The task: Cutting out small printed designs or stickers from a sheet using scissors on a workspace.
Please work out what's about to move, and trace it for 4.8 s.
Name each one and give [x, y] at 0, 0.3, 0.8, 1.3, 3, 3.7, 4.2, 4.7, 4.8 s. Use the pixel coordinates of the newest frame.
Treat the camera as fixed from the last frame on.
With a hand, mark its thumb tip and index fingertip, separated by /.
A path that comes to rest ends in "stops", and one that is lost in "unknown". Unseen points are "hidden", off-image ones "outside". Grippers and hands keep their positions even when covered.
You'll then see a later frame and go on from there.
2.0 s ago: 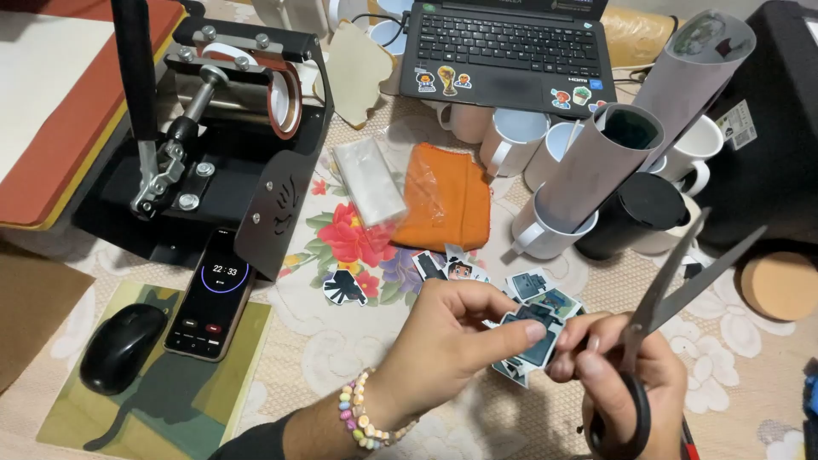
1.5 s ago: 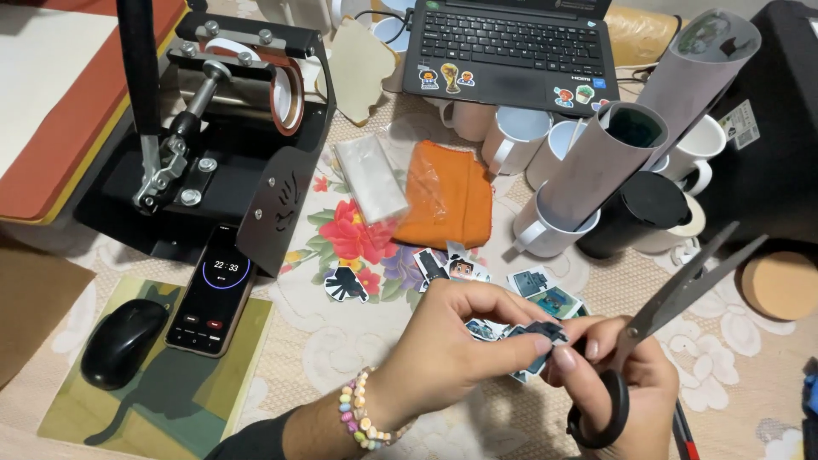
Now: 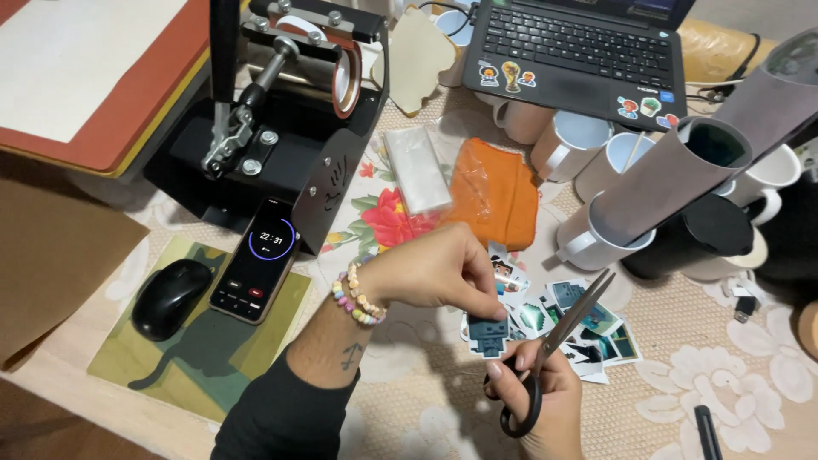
black-handled scissors: [544, 351] [492, 358] [486, 366] [593, 364] hidden [695, 328] [676, 362] [714, 369] [643, 382]
teal pixel-character sticker: [488, 332] [403, 289] [397, 289] [400, 287] [533, 279] [579, 315] [559, 311] [580, 324] [579, 311]
left hand: [505, 318]/[489, 319] [419, 279]/[398, 273] [412, 281]/[389, 273] [415, 278]/[385, 254] [527, 264]/[508, 281] [584, 330]/[560, 324] [580, 319]/[556, 334] [591, 334]/[586, 336] [588, 325]/[568, 344]
right hand: [494, 365]/[520, 369] [447, 377]/[467, 381] [445, 383]/[465, 392] [549, 372]/[577, 379] [794, 432]/[774, 403] [601, 339]/[642, 355] [586, 369]/[617, 373] [604, 359]/[634, 374] [558, 386]/[582, 387]

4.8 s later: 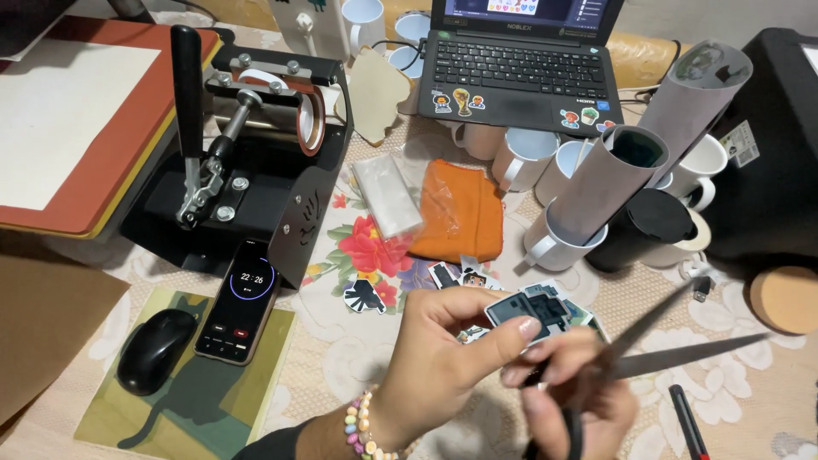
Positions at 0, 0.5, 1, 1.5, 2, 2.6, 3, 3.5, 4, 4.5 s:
black-handled scissors: [598, 371] [548, 364] [549, 366] [549, 364] [550, 365] [457, 392] [459, 415] [477, 412] [490, 415] [478, 422]
teal pixel-character sticker: [528, 313] [537, 326] [537, 328] [538, 327] [538, 329] [359, 237] [338, 247] [363, 245] [387, 311] [380, 304]
left hand: [536, 325]/[523, 344] [540, 340]/[535, 349] [542, 342]/[529, 360] [543, 343]/[539, 348] [542, 343]/[540, 342] [358, 251]/[357, 233] [322, 251]/[295, 241] [324, 256]/[324, 236] [366, 306]/[371, 296] [371, 299]/[362, 270]
right hand: [524, 385]/[548, 383] [486, 380]/[513, 376] [480, 374]/[519, 385] [485, 375]/[511, 367] [489, 378]/[508, 359] [429, 424]/[444, 395] [479, 452]/[458, 406] [492, 438]/[490, 425] [498, 452]/[492, 412] [485, 450]/[481, 419]

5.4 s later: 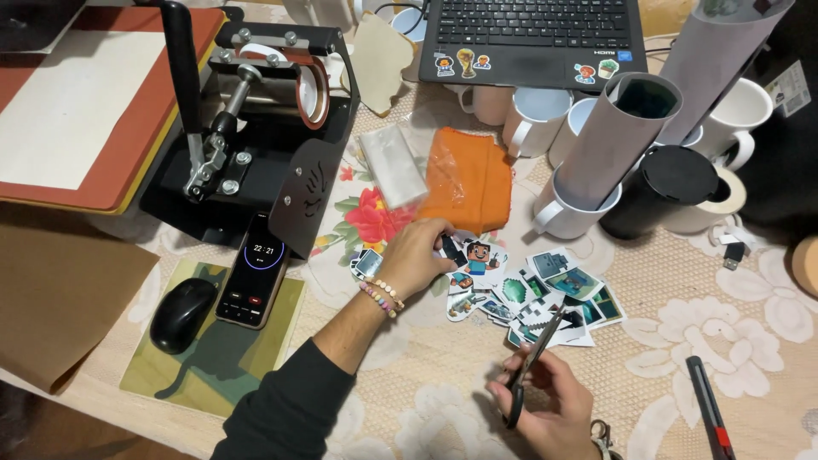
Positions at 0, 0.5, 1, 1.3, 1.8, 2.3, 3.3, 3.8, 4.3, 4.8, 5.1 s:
black-handled scissors: [528, 364] [521, 360] [558, 348] [606, 311] [689, 293] [666, 307] [587, 328] [586, 335] [673, 308] [576, 346] [589, 337]
black pixel-character sticker: [452, 250] [450, 257] [479, 301] [518, 328] [552, 293] [553, 281] [563, 276] [564, 284] [596, 293] [596, 274] [602, 287]
left hand: [456, 269]/[451, 241] [450, 262]/[441, 244] [461, 315]/[462, 296] [506, 363]/[507, 328] [579, 294]/[572, 293] [570, 300]/[555, 308] [557, 295]/[539, 321] [556, 301]/[530, 319] [571, 310]/[558, 310] [570, 294]/[554, 303] [577, 306]/[569, 308]
right hand: [492, 393]/[521, 349] [493, 385]/[514, 349] [513, 365]/[548, 344] [547, 325]/[588, 307] [593, 308]/[657, 288] [583, 317]/[640, 299] [532, 360]/[550, 359] [532, 365]/[553, 370] [594, 324]/[632, 334] [527, 367]/[551, 362] [538, 357]/[550, 356]

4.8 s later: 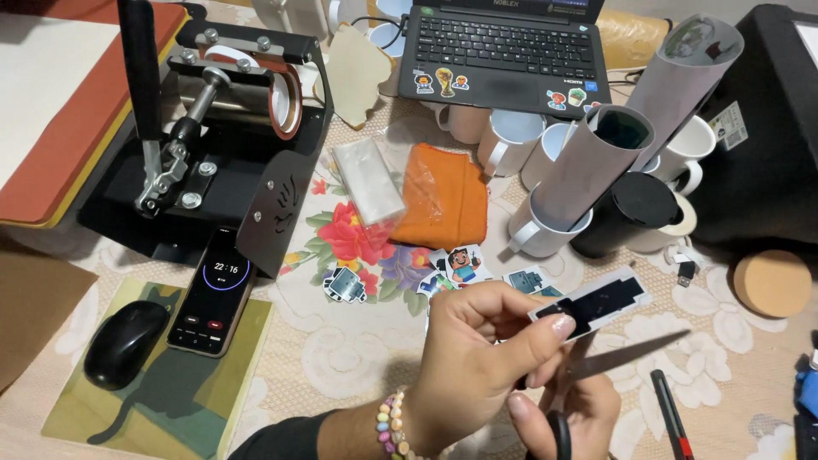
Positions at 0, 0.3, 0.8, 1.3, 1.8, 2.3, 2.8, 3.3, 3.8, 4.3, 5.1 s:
black-handled scissors: [566, 374] [576, 363] [575, 363] [575, 365] [582, 376] [580, 383] [577, 383] [582, 386] [582, 382] [580, 374] [580, 373]
black pixel-character sticker: [592, 305] [595, 316] [595, 315] [595, 316] [590, 332] [587, 346] [590, 347] [587, 346] [577, 341] [573, 334] [571, 332]
left hand: [566, 325]/[549, 334] [570, 336]/[562, 338] [568, 337]/[562, 342] [571, 337]/[564, 342] [564, 342]/[552, 348] [560, 351]/[551, 353] [574, 360]/[567, 345] [578, 360]/[575, 367] [575, 364]/[558, 367] [577, 354]/[551, 369] [574, 352]/[545, 364]
right hand: [519, 398]/[541, 391] [527, 386]/[537, 383] [524, 386]/[532, 330] [524, 381]/[535, 361] [533, 400]/[553, 409] [535, 412]/[558, 418] [536, 408]/[558, 421] [534, 412]/[555, 419] [535, 404]/[551, 414] [528, 393]/[543, 403] [525, 388]/[538, 393]

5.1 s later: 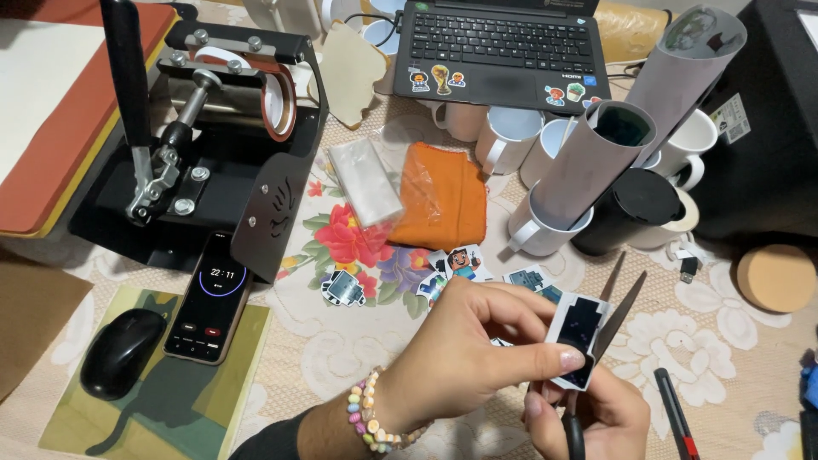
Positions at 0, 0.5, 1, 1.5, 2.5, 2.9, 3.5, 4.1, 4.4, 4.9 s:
black-handled scissors: [584, 377] [585, 375] [585, 371] [586, 372] [607, 370] [611, 369] [608, 379] [606, 406] [601, 407] [598, 405]
black pixel-character sticker: [575, 339] [576, 339] [567, 360] [567, 364] [590, 366] [592, 366] [585, 369] [560, 400] [552, 404] [553, 405]
left hand: [579, 359]/[548, 372] [579, 360]/[551, 370] [577, 337]/[571, 345] [579, 347]/[572, 356] [593, 358]/[591, 354] [594, 359]/[591, 354] [590, 367]/[580, 365] [572, 399]/[566, 388] [572, 403]/[560, 399] [574, 403]/[564, 398]
right hand: [528, 393]/[542, 398] [528, 391]/[536, 389] [529, 394]/[533, 384] [539, 380]/[537, 361] [538, 385]/[554, 338] [556, 445]/[574, 335] [557, 450]/[571, 342] outside outside outside

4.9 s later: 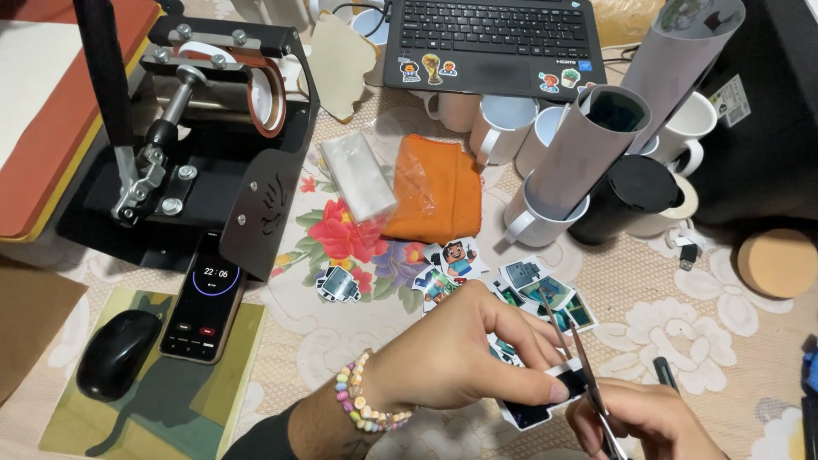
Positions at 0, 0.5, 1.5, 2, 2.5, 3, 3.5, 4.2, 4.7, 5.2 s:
black-handled scissors: [593, 394] [598, 403] [603, 397] [609, 406] [608, 402] [604, 401] [684, 414] [573, 360] stops
black pixel-character sticker: [544, 395] [569, 405] [581, 420] [572, 409] [558, 383] [555, 375] [552, 366] [546, 307] stops
left hand: [565, 393]/[556, 388] [577, 408]/[553, 397] [584, 427]/[561, 412] [580, 412]/[557, 399] [570, 380]/[560, 374] [571, 373]/[559, 368] [577, 376]/[580, 368] [562, 322]/[534, 364] [567, 329]/[541, 362] [564, 325]/[541, 356]
right hand: outside/[603, 458] [571, 445]/[558, 398] [560, 441]/[551, 389] [573, 437]/[570, 406] [558, 440]/[596, 454] [557, 444]/[589, 455] [608, 437]/[637, 440] [513, 386]/[541, 393] [522, 386]/[543, 393] [522, 386]/[544, 391]

